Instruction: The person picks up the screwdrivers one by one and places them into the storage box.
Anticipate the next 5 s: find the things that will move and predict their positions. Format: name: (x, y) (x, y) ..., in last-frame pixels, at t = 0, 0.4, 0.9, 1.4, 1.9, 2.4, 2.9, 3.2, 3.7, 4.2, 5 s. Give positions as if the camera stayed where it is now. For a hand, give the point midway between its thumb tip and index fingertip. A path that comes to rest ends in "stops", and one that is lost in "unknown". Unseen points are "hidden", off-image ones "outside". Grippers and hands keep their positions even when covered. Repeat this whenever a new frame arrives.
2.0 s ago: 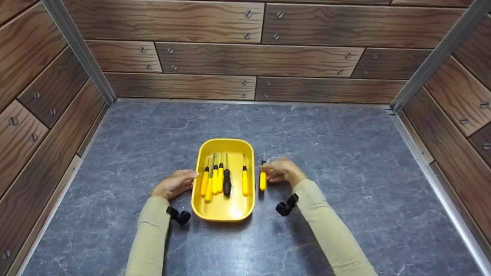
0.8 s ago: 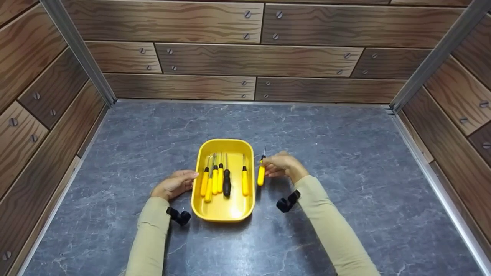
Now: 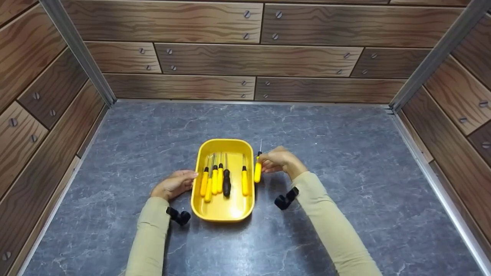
yellow-handled screwdriver: (259, 167) (255, 167) (251, 167) (247, 168) (244, 169) (241, 170) (238, 171) (236, 172) (233, 174) (234, 176) (234, 178)
right hand: (265, 165) (262, 165) (259, 166) (255, 167) (252, 168) (250, 169) (246, 170) stops

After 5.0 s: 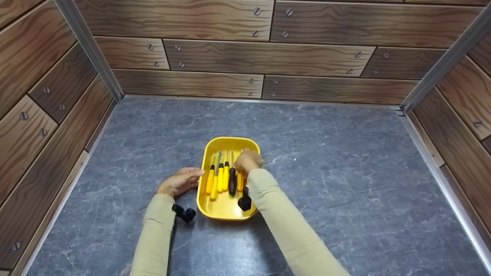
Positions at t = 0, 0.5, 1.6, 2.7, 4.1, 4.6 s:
right hand: (251, 168) (253, 169) (252, 169) (256, 170) (269, 169) (270, 172)

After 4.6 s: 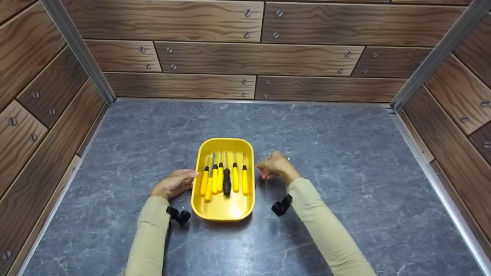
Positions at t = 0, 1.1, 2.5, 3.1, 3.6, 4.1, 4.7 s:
small black screwdriver: hidden hidden (257, 181) (257, 177) (259, 174) (259, 172) (258, 170)

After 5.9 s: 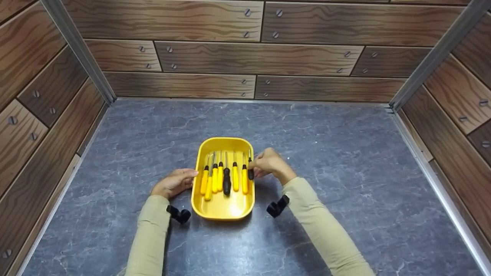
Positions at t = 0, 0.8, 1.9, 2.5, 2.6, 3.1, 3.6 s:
small black screwdriver: (251, 166) (241, 169) (235, 169) (233, 170) (233, 171) (233, 173) (233, 177)
right hand: (256, 171) (247, 174) (243, 173) stops

